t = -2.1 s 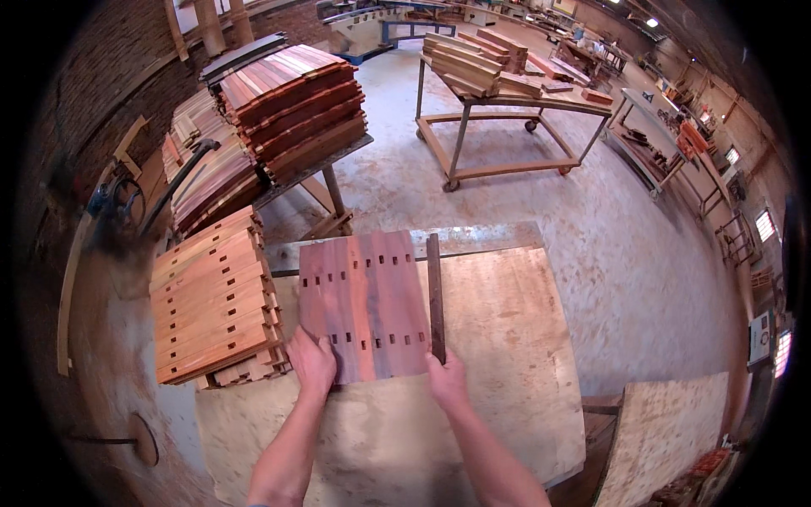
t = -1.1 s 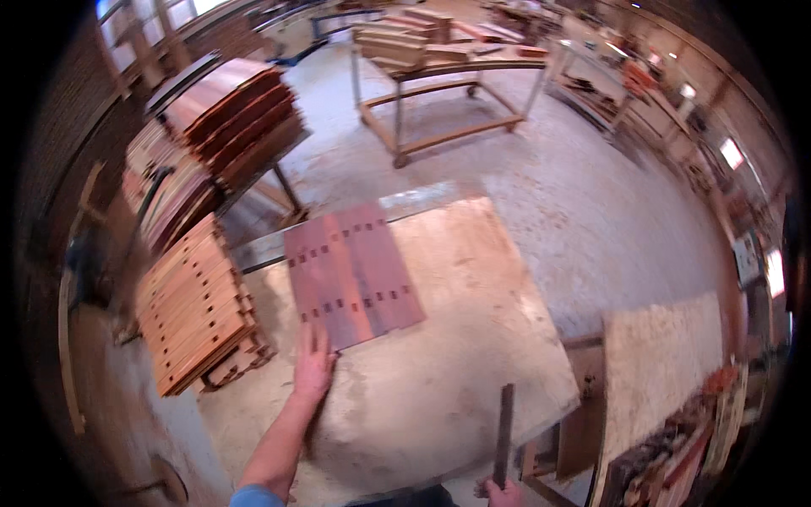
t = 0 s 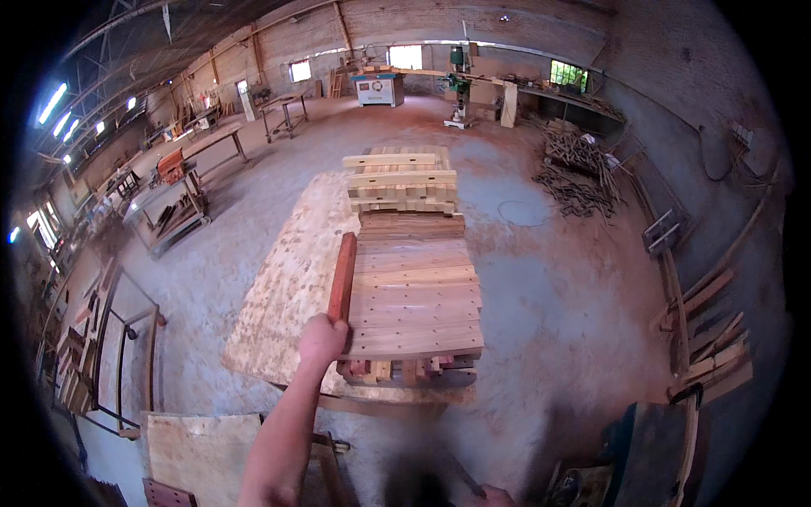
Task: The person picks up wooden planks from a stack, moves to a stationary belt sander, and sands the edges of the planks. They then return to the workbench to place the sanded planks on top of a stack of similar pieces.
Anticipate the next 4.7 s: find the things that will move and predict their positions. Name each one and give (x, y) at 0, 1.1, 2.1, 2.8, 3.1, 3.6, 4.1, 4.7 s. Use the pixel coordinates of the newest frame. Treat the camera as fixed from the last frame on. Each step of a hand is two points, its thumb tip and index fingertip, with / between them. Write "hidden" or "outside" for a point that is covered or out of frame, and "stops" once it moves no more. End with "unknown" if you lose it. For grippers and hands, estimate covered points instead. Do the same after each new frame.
dark thin push stick: (466, 479) outside outside outside outside hidden hidden hidden
red mortised wooden plank: (342, 285) (405, 483) outside outside outside outside hidden hidden
left hand: (341, 323)/(331, 328) (388, 504)/outside outside outside outside outside unknown
right hand: (469, 498)/(467, 493) outside outside unknown

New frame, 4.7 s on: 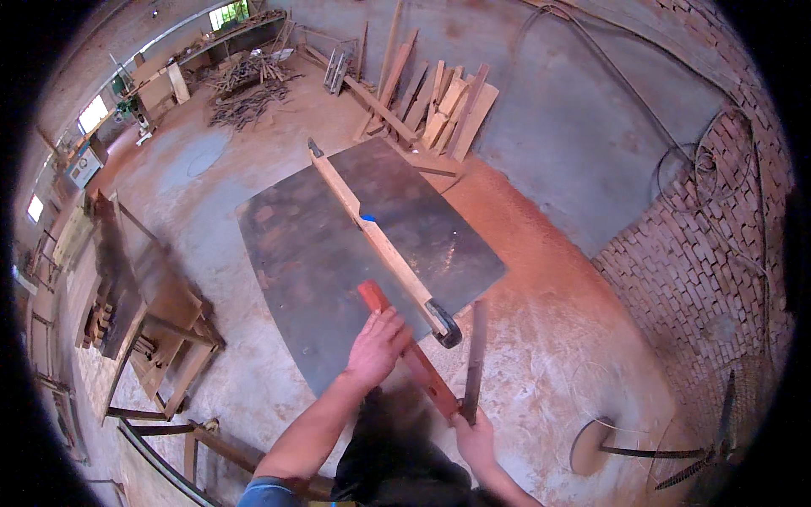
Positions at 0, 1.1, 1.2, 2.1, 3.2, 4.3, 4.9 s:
dark thin push stick: (475, 363) (462, 396) (461, 394) (439, 360) (380, 271) (386, 322) hidden
red mortised wooden plank: (411, 352) (396, 299) (395, 297) (370, 266) (335, 213) (231, 288) (184, 472)
left hand: (397, 343)/(407, 326) (396, 298)/(382, 287) (396, 299)/(381, 287) (372, 268)/(362, 266) (335, 211)/(328, 211) (244, 326)/(246, 312) (206, 480)/(200, 469)
right hand: (453, 417)/(454, 408) (492, 444)/(490, 428) (490, 440)/(489, 424) (459, 399)/(460, 380) (397, 315)/(403, 301) (422, 351)/(427, 342) (261, 402)/(271, 391)

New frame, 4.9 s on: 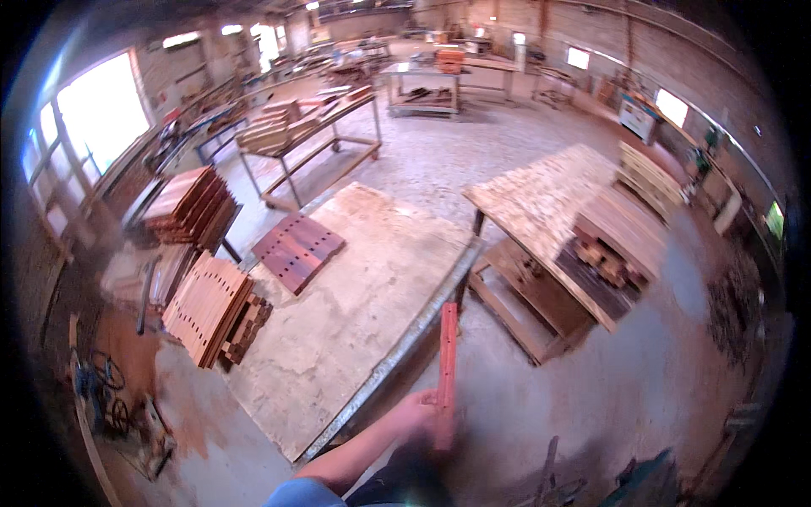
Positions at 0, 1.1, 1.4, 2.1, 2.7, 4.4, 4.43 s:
dark thin push stick: hidden (399, 266) (403, 245) (364, 226) (342, 222) (376, 272) (373, 273)
red mortised wooden plank: (447, 375) (373, 247) (364, 234) (343, 228) (328, 225) stops
left hand: (440, 412)/(451, 401) (395, 269)/(393, 269) (393, 252)/(384, 258) (366, 291)/(358, 286) (317, 295)/(299, 287) (311, 302)/(293, 294) (311, 302)/(293, 294)
right hand: outside (415, 294)/(420, 288) (415, 271)/(415, 269) (377, 248)/(375, 250) (359, 242)/(355, 241) (399, 275)/(401, 279) (398, 277)/(401, 280)

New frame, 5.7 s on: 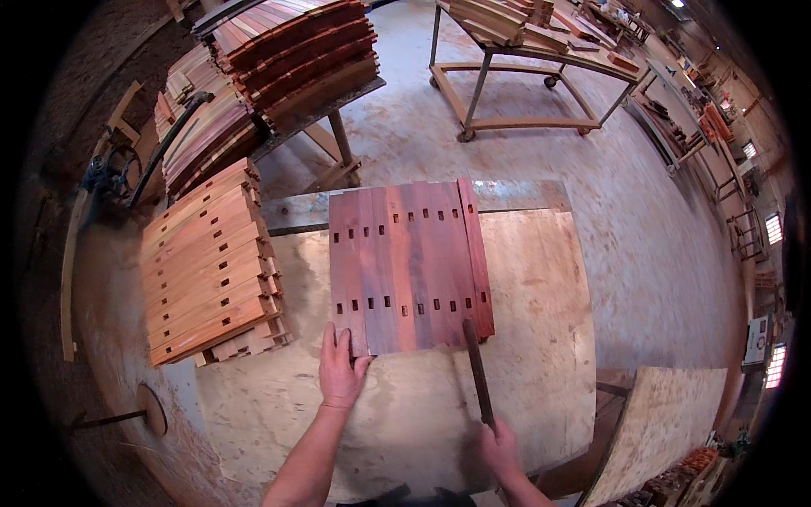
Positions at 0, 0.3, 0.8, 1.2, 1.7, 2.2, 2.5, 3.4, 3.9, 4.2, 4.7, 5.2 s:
dark thin push stick: (478, 374) (454, 378) (440, 371) (461, 393) (502, 412) (509, 472) (513, 491) outside outside outside outside outside
row of purplish mortised slats: (400, 266) (400, 267) (402, 268) (419, 267) stops
left hand: (366, 359)/(345, 332) (366, 358)/(347, 332) (370, 360)/(344, 332) (356, 334)/(342, 310) unknown
right hand: (483, 428)/(484, 421) (472, 435)/(472, 425) (452, 429)/(454, 419) (464, 441)/(465, 430) (484, 459)/(485, 452) outside outside outside outside outside outside outside

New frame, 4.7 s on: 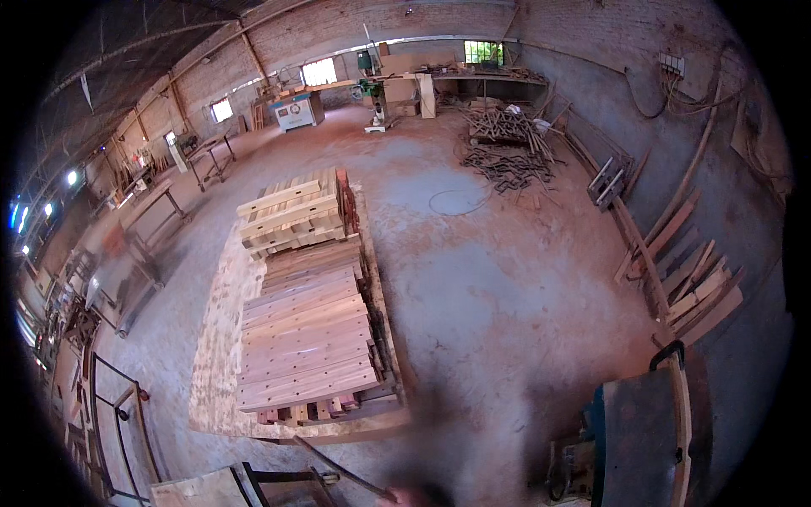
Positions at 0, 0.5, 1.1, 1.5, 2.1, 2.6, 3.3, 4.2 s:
dark thin push stick: (342, 472) (385, 460) hidden hidden hidden (282, 500) outside outside
right hand: (376, 501)/(382, 498) (407, 493)/(414, 490) outside/(357, 495) outside outside outside outside outside

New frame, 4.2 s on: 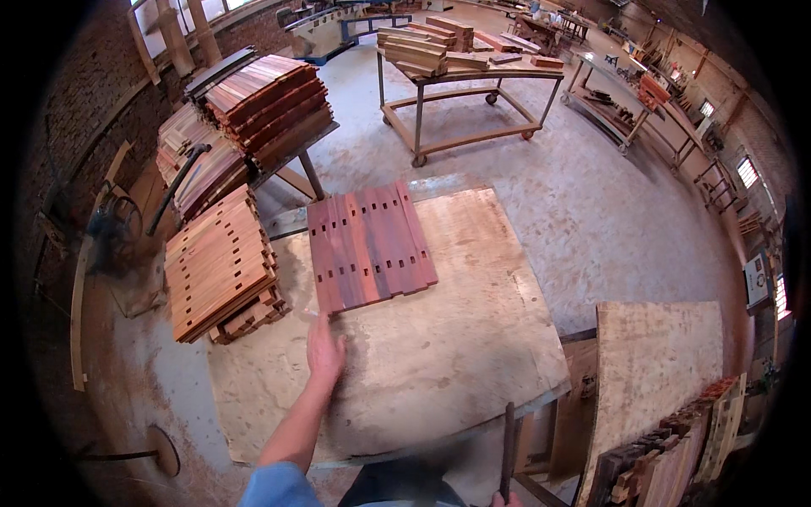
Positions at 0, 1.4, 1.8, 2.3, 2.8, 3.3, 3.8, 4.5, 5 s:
dark thin push stick: (508, 452) (501, 447) (500, 448) (502, 446) (500, 442) (506, 443) (500, 445) (498, 438) (495, 434)
lit white cigarette: (312, 313) (319, 290) (341, 276) (358, 268) (364, 269) (365, 263) (359, 269) stops
left hand: (343, 339)/(329, 313) (332, 317)/(328, 295) (363, 313)/(351, 280) (369, 309)/(365, 271) (369, 308)/(369, 273) (366, 309)/(366, 274) (371, 306)/(365, 275) (385, 303)/(368, 273) (383, 298)/(367, 268)
right hand: (496, 492)/(493, 497) (493, 487)/(493, 493) (492, 488)/(491, 495) (494, 487)/(491, 494) (494, 483)/(492, 495) (498, 484)/(495, 494) (493, 485)/(493, 490) (492, 480)/(491, 489) (491, 478)/(490, 481)

